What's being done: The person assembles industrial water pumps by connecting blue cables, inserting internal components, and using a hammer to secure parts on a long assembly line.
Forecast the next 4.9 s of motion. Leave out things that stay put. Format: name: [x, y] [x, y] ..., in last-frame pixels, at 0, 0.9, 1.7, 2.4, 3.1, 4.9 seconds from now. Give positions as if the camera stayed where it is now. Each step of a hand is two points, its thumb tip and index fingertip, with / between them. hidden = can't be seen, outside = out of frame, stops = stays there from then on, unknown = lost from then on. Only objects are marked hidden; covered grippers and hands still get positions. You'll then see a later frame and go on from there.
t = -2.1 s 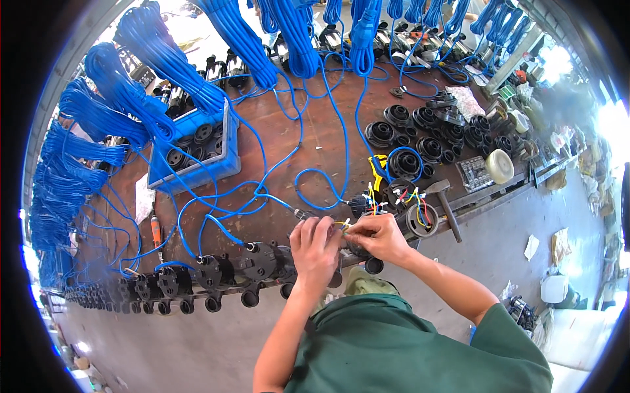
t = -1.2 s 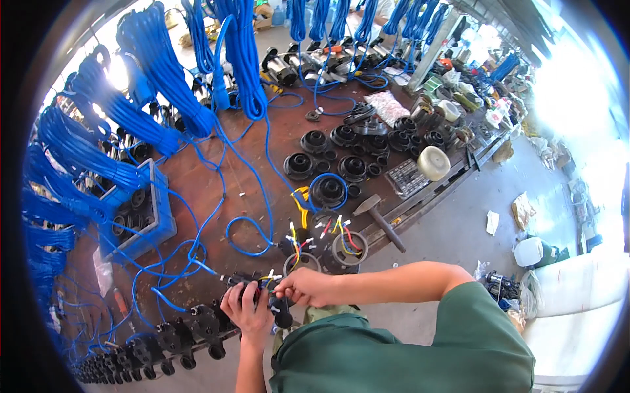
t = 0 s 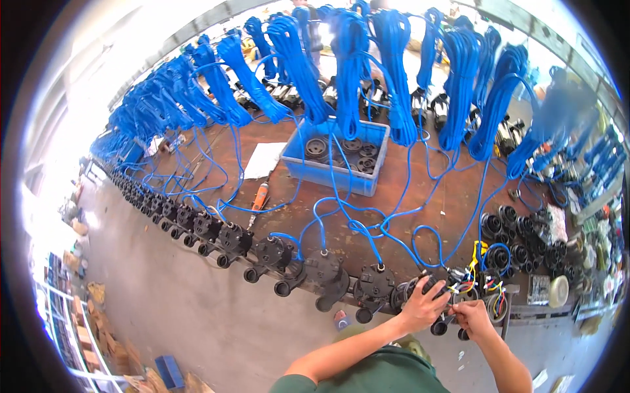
green-handled crimping pliers: [582, 301] [582, 301] [582, 301] [582, 301] [582, 301] [570, 315]
left hand: [441, 308]/[444, 300] [454, 297]/[461, 288] [454, 317]/[463, 307] [435, 300]/[436, 295] [433, 300]/[434, 295] [431, 280]/[430, 271]
right hand: [456, 306]/[451, 313] [273, 159]/[267, 160] [259, 164]/[257, 163] [459, 297]/[460, 292] [445, 293]/[449, 295] [566, 316]/[565, 322]

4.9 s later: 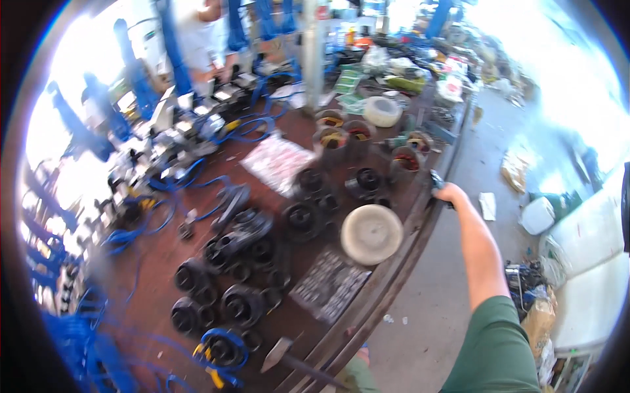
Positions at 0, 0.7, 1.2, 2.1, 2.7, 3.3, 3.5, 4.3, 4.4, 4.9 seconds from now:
green-handled crimping pliers: [440, 186] hidden hidden hidden outside outside outside outside outside [326, 327]
right hand: [437, 192]/[444, 193] outside outside outside outside outside outside outside outside [336, 338]/[343, 313]

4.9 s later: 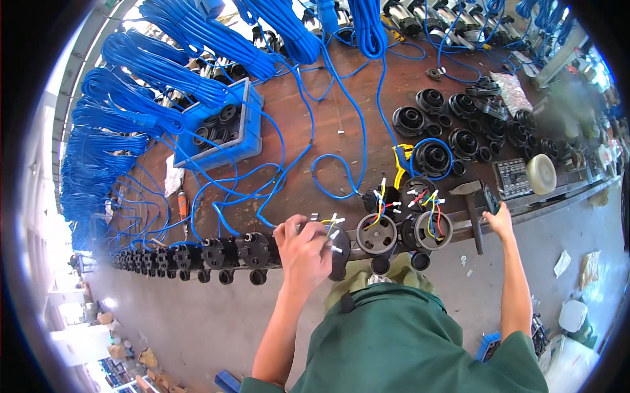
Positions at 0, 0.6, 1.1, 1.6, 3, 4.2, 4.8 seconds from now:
black pump cap with blue cable: [304, 234] [304, 231] [298, 242] [307, 193] [337, 210] [320, 241] [311, 242]
left hand: [326, 245]/[325, 242] [327, 246]/[326, 241] [307, 256]/[280, 223] [302, 218]/[317, 187] [337, 238]/[325, 227] [320, 267]/[307, 234] [317, 244]/[308, 225]
right hand: [486, 214]/[498, 203] [329, 228]/[335, 235] [344, 230]/[350, 232] [302, 177]/[297, 187] [338, 184]/[333, 195] [304, 215]/[314, 219] [364, 191]/[357, 184]

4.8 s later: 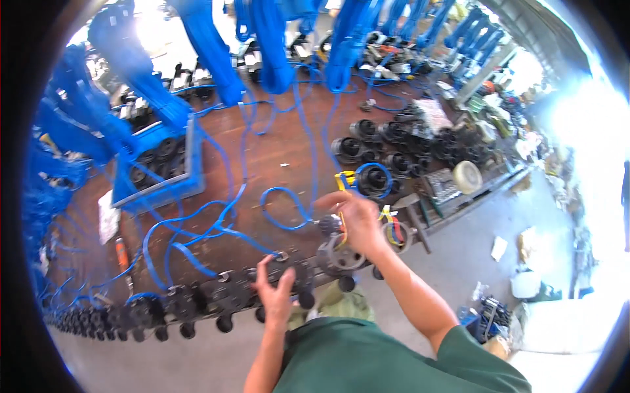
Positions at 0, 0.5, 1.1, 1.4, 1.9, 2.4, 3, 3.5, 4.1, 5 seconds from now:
hammer: [414, 216] [419, 216] [394, 264] [348, 269] [344, 255] [312, 266] [348, 249] [316, 271] [376, 258] [366, 290]
black pump cap with blue cable: [283, 272] [289, 276] [289, 276] [290, 275] [295, 272] [289, 273] [296, 273] [293, 272] [298, 275] [308, 291]
left hand: [291, 273]/[276, 256] [290, 278]/[277, 259] [294, 281]/[278, 261] [297, 277]/[280, 260] [319, 276]/[282, 253] [318, 277]/[277, 255] [322, 281]/[282, 256] [318, 282]/[281, 255] [315, 290]/[276, 266] [320, 299]/[308, 289]
right hand: [341, 211]/[330, 206] [415, 223]/[421, 214] [388, 274]/[389, 276] [342, 283]/[345, 274] [343, 276]/[349, 270] [318, 285]/[325, 279] [342, 269]/[343, 262] [311, 292]/[320, 283] [362, 279]/[374, 286] [366, 289]/[367, 303]

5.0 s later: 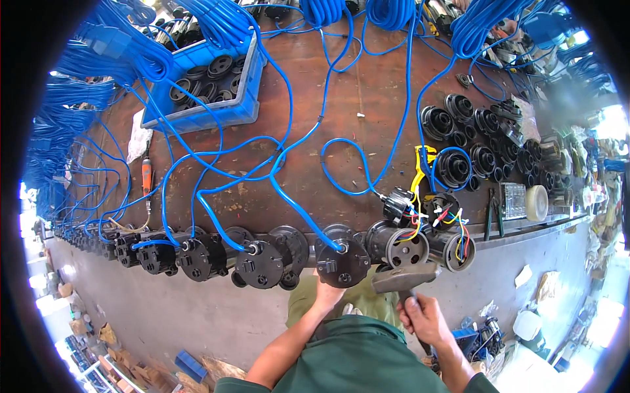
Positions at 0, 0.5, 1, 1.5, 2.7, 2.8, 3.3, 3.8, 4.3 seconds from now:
hammer: [406, 289] [422, 290] [406, 299] [414, 291] [511, 239] [501, 225] [510, 228] [507, 235] [505, 242]
black pump cap with blue cable: [400, 206] [400, 206] [400, 206] [400, 206] [400, 206] [400, 206] [399, 171] [444, 207] [460, 195]
left hand: [352, 273]/[343, 258] [352, 275]/[346, 268] [355, 280]/[348, 266] [349, 291]/[324, 263] [411, 271]/[398, 261] [423, 210]/[413, 195] [383, 184]/[380, 154] [403, 228]/[409, 192] [426, 214]/[424, 212]
right hand: [410, 297]/[403, 309] [415, 302]/[410, 315] [392, 314]/[402, 316] [402, 307]/[410, 308] [490, 242]/[494, 247] [486, 229]/[490, 232] [473, 221]/[473, 216] [434, 172]/[420, 172] [459, 168]/[449, 166]

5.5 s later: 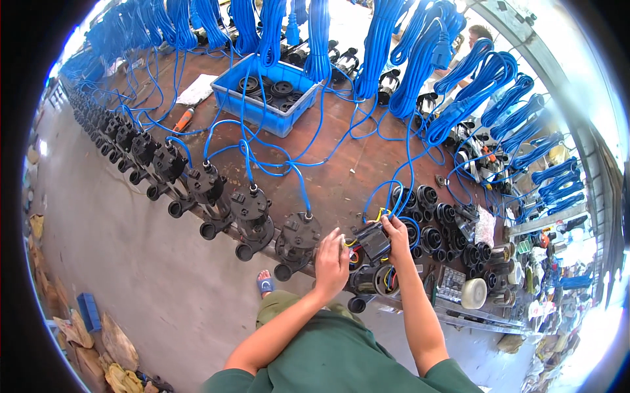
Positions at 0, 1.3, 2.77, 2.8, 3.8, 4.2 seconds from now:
hammer: [429, 285] [429, 285] [412, 284] [404, 285] [425, 260] [407, 251]
black pump cap with blue cable: [374, 242] [351, 251] [344, 261] [345, 261] [351, 258] [354, 258]
left hand: [347, 250]/[344, 235] [338, 256]/[333, 231] [345, 259]/[345, 241] [345, 259]/[345, 241] [357, 275]/[349, 229] [359, 277]/[351, 238]
right hand: [383, 217]/[380, 218] [360, 238]/[362, 234] [391, 306]/[388, 308] [385, 307]/[383, 309] [402, 287]/[404, 281] [395, 274]/[392, 272]

